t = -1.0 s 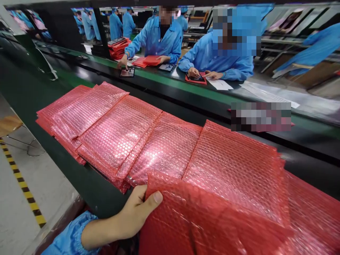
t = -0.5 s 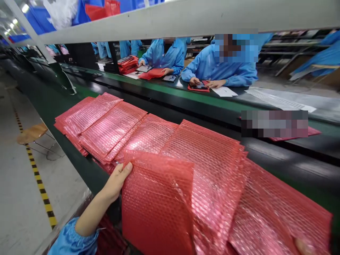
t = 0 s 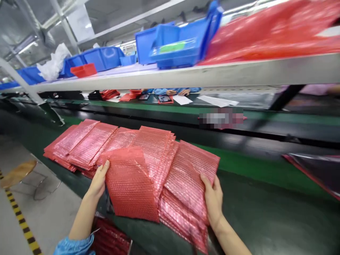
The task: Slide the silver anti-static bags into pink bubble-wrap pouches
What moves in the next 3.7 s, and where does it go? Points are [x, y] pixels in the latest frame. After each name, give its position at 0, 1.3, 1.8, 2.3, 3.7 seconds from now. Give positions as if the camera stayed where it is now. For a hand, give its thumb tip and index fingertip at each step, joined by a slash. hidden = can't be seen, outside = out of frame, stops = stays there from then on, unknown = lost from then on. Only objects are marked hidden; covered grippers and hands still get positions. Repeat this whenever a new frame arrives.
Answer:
pink bubble-wrap pouch: [130, 184] hidden outside outside [279, 208]
silver anti-static bag: [108, 202] outside outside hidden hidden
pink bubble-wrap pouch: [191, 177] [231, 188] stops
left hand: [112, 159]/[115, 162] [250, 230]/[220, 228] unknown

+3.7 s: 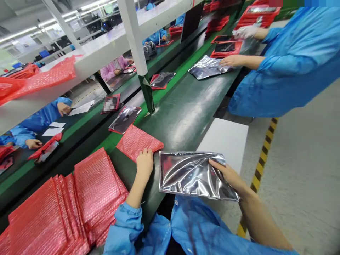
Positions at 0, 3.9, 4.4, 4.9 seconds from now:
pink bubble-wrap pouch: [138, 144] hidden [164, 191] [168, 214]

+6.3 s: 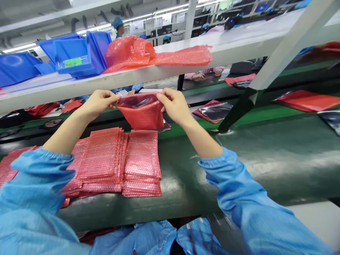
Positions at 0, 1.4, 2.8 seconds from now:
pink bubble-wrap pouch: [142, 115] [143, 161] [144, 163]
left hand: [118, 94]/[117, 104] [147, 191]/[150, 191] [142, 192]/[145, 195]
right hand: [155, 94]/[160, 103] [141, 135]/[141, 134] unknown

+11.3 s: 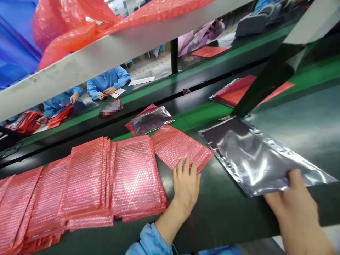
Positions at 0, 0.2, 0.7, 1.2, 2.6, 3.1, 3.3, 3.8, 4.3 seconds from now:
pink bubble-wrap pouch: [180, 149] [178, 148] [182, 150] [210, 211] [186, 145] [184, 147] stops
silver anti-static bag: [255, 156] [249, 154] [236, 148] [237, 148] hidden [270, 244] [280, 249] [270, 236] hidden
left hand: [199, 173]/[194, 164] [189, 170]/[191, 165] [188, 175]/[191, 168] [182, 169]/[183, 167] [194, 168]/[194, 168] [195, 171]/[198, 166] [192, 172]/[195, 169] [198, 176]/[201, 170] [188, 173]/[193, 167]
right hand: [289, 169]/[286, 167] [286, 167]/[272, 159] [286, 164]/[269, 156] [290, 165]/[272, 157] unknown

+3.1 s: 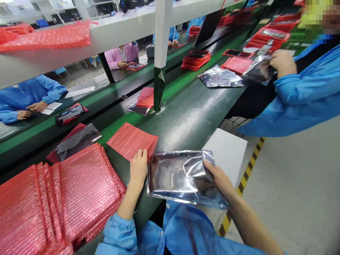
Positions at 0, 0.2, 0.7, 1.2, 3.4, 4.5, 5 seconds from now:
pink bubble-wrap pouch: [132, 142] [132, 143] [130, 146] [130, 144] [139, 151] [162, 171] [174, 218]
silver anti-static bag: [183, 177] [188, 177] [182, 173] hidden hidden [174, 223] outside
left hand: [144, 157]/[145, 153] [142, 159]/[144, 156] [146, 160]/[147, 155] [139, 161]/[142, 155] [140, 172]/[140, 170] [150, 201]/[150, 199] outside
right hand: [202, 160]/[201, 169] [204, 158]/[204, 168] [194, 154]/[193, 164] unknown

